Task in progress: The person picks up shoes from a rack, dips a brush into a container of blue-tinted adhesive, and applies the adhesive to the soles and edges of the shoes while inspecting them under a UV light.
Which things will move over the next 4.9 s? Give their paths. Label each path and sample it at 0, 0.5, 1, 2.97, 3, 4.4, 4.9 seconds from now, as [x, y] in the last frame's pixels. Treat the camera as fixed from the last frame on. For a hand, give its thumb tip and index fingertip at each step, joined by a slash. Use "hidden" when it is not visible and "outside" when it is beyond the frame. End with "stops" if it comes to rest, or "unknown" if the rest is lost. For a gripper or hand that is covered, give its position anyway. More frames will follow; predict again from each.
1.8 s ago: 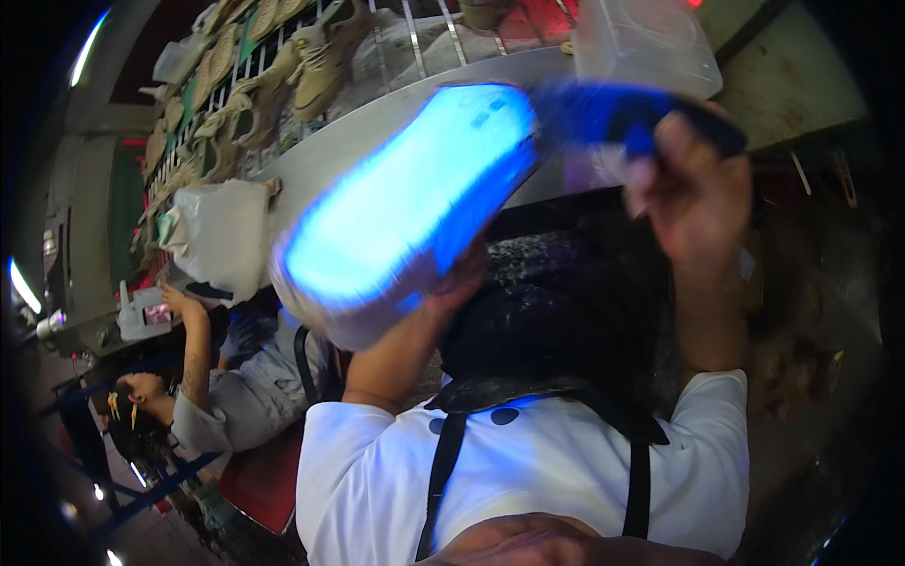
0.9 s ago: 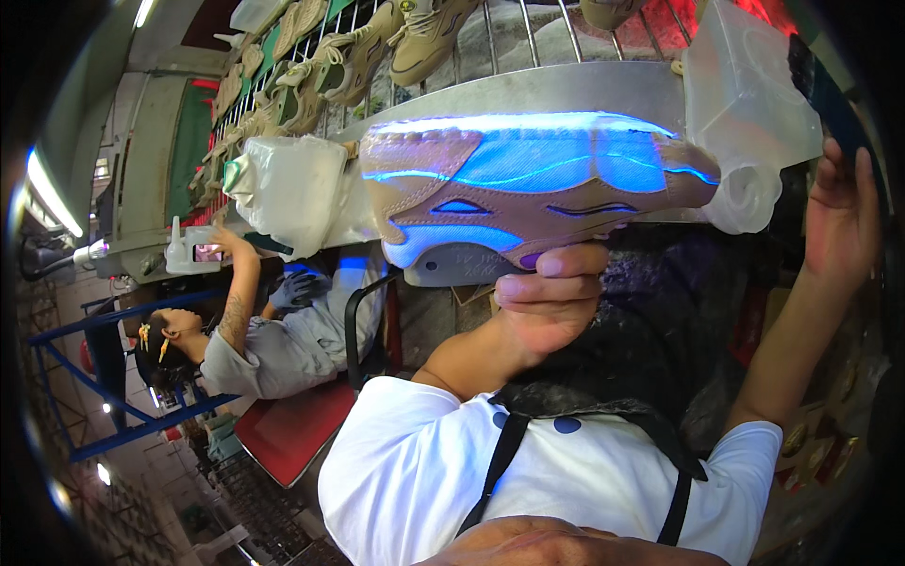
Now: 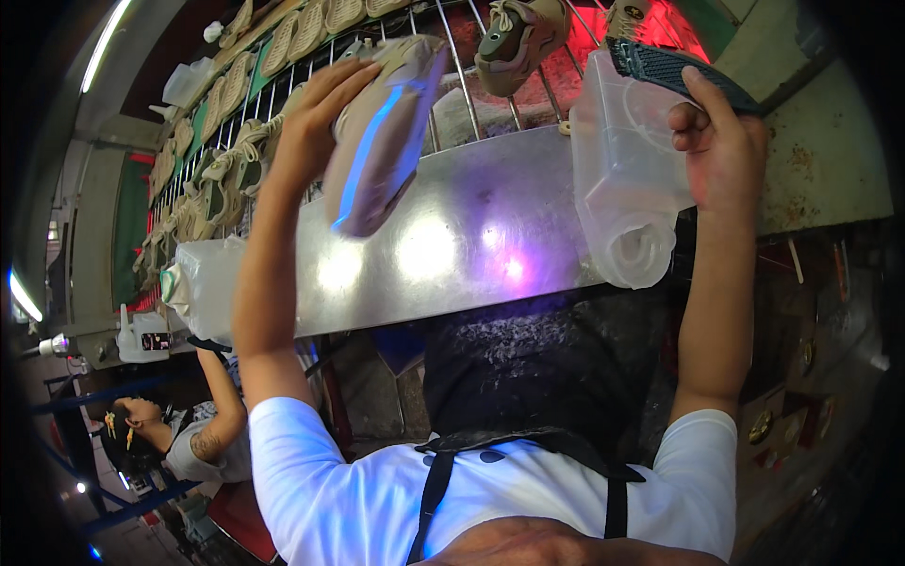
dark teal adhesive brush: [682, 75] [675, 77] [678, 78] [723, 255] [722, 259] [668, 259] [658, 264]
tan lace-up sneaker: [382, 134] [438, 66] [479, 118] stops
left hand: [361, 108]/[378, 69] [428, 47]/[459, 46] [426, 123]/[433, 100] [472, 187]/[464, 187] stops
right hand: [692, 76]/[686, 78] [687, 76]/[680, 79] [695, 77]/[689, 85] [744, 271]/[745, 228] [736, 278]/[740, 238] [666, 284]/[665, 254] [643, 264]/[653, 255]

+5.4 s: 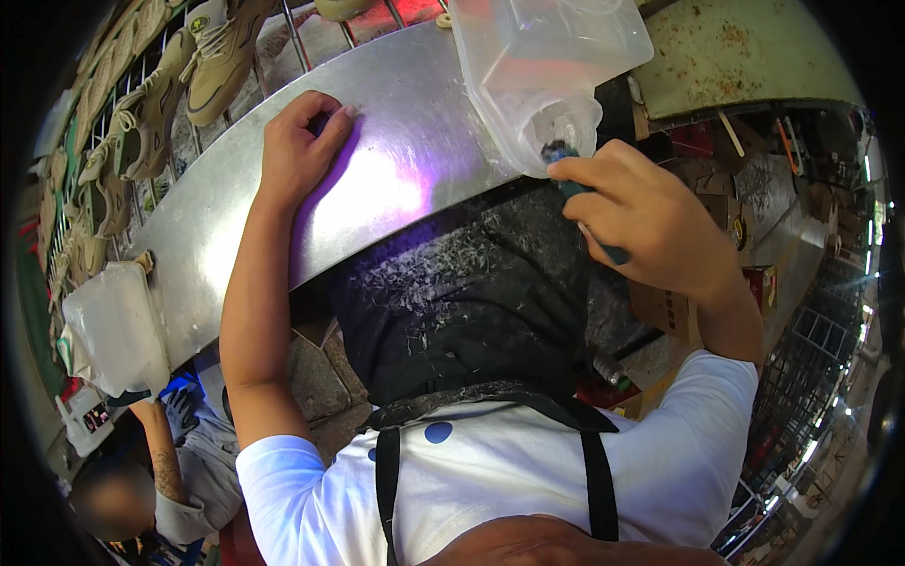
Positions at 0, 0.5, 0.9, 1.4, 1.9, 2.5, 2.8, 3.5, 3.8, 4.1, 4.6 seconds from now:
dark teal adhesive brush: [580, 195] [605, 168] [680, 102] outside outside outside outside outside outside [595, 25] [598, 143]
tan lace-up sneaker: [105, 191] [105, 191] [105, 191] [105, 191] [105, 191] [127, 155] [110, 161] [306, 156] [349, 179] [313, 166] [240, 95]
left hand: [350, 112]/[337, 113] [349, 112]/[337, 113] [350, 111]/[340, 114] [344, 111]/[338, 98] [248, 92]/[247, 79] [133, 158]/[119, 163] [120, 171]/[98, 188] [230, 178]/[224, 118] [304, 223]/[375, 60] [387, 211]/[431, 99] [309, 152]/[189, 42]
right hand: [593, 217]/[592, 204] [603, 165]/[599, 147] [719, 94]/[687, 69] outside outside outside outside outside outside outside [585, 145]/[591, 131]

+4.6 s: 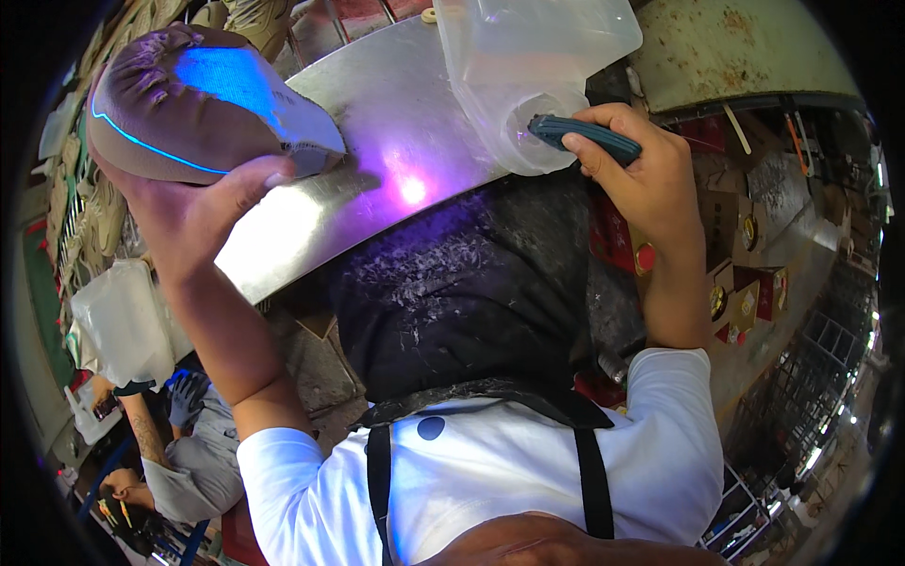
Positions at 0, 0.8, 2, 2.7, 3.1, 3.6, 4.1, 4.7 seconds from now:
dark teal adhesive brush: [585, 136] [572, 129] [438, 319] [431, 245] [421, 211] [418, 181] [430, 165] [426, 209]
tan lace-up sneaker: [212, 110] [199, 158] [322, 272] [318, 266] stops
left hand: [281, 158]/[166, 63] [273, 189]/[226, 120] [341, 314]/[300, 303] [340, 304]/[297, 320] [347, 301]/[307, 321] [345, 300]/[323, 332] [342, 304]/[326, 329] [342, 301]/[314, 326]
right hand: [571, 138]/[579, 123] [570, 133]/[563, 113] [471, 323]/[433, 297] [430, 259]/[426, 233] [412, 228]/[409, 199] [401, 193]/[401, 161] [408, 183]/[413, 155] [430, 223]/[414, 193]

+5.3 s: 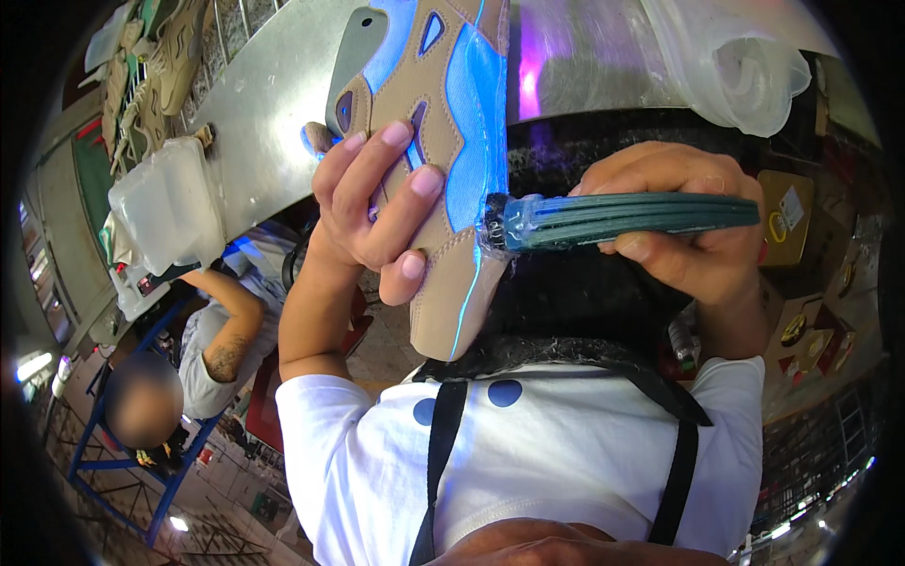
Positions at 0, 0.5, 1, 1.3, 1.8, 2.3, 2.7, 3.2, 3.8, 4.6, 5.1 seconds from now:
dark teal adhesive brush: [619, 216] [621, 306] [637, 361] [643, 408] [647, 482] hidden hidden [729, 236] hidden [665, 13] [618, 13]
tan lace-up sneaker: [431, 158] [438, 172] [464, 195] [480, 209] [498, 176] [547, 40] outside outside outside outside [390, 3]
left hand: [445, 204]/[424, 240] [453, 200]/[422, 223] [449, 177]/[435, 190] [446, 155]/[434, 151] [449, 119]/[403, 18] [495, 91]/outside unknown
right hand: [619, 238]/[610, 200] [622, 321]/[635, 270] [650, 399]/[649, 329] [645, 451]/[662, 380] [633, 476]/[690, 478] unknown

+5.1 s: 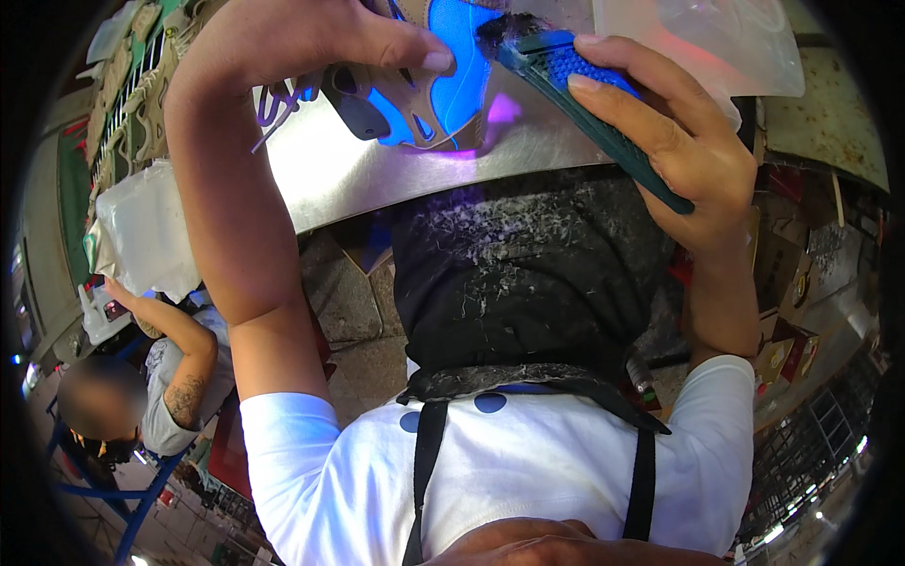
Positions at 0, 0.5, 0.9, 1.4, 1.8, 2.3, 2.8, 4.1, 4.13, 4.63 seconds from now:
dark teal adhesive brush: [594, 99] [588, 131] [613, 79] [724, 166] [718, 154] [643, 127] [686, 229] [630, 297] [633, 296] [677, 292]
tan lace-up sneaker: [420, 71] [415, 71] [419, 65] [327, 45] [307, 67] [441, 185] [439, 216] [403, 209] [404, 208] [417, 211]
left hand: [446, 67]/outside [422, 65]/outside [434, 88]/outside [376, 148]/[261, 50] [341, 170]/[269, 94] [374, 195]/[377, 50] [378, 233]/[382, 64] [335, 181]/[343, 60] [335, 182]/[344, 61] [335, 170]/[346, 60]
right hand: [602, 123]/[573, 77] [587, 151]/[577, 104] [612, 104]/[591, 50] [722, 166]/[727, 151] [724, 167]/[718, 144] [704, 157]/[662, 122] [702, 290]/[691, 189] [630, 331]/[621, 270] [633, 330]/[622, 269] [684, 325]/[669, 268]

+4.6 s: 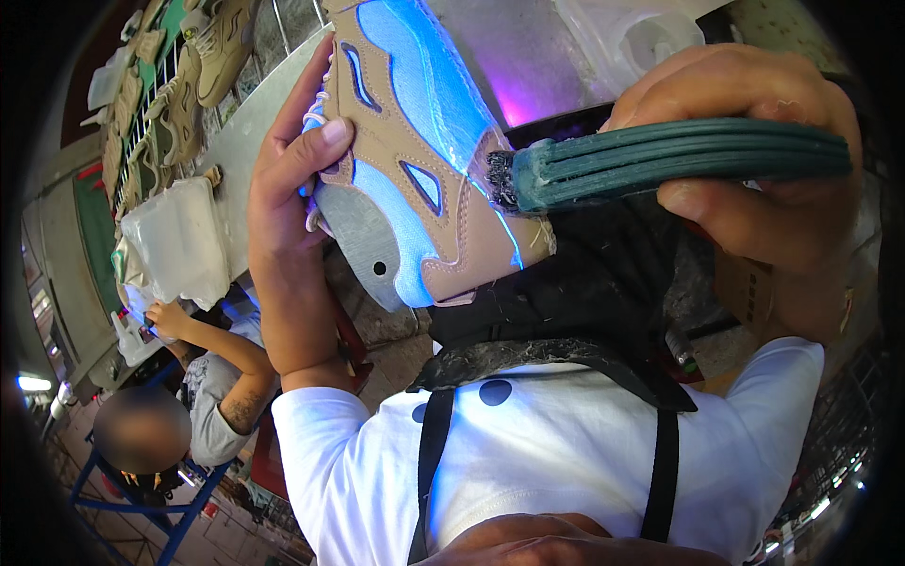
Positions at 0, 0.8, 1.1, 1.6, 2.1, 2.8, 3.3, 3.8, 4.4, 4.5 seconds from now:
dark teal adhesive brush: [665, 158] [740, 117] [733, 28] [684, 5] [667, 51] [675, 109] hidden hidden hidden hidden
tan lace-up sneaker: [417, 163] [412, 129] [385, 113] [370, 162] [413, 181] [398, 209] [278, 127] outside outside outside
left hand: [334, 125]/[337, 46] [291, 113]/[357, 60] [307, 136]/[371, 111] [347, 191]/[446, 173] [405, 202]/[486, 211] [407, 215]/[499, 204] [204, 151]/[210, 87] outside outside outside
right hand: [686, 197]/[646, 132] [742, 136]/[711, 66] [749, 105]/[744, 35] unknown

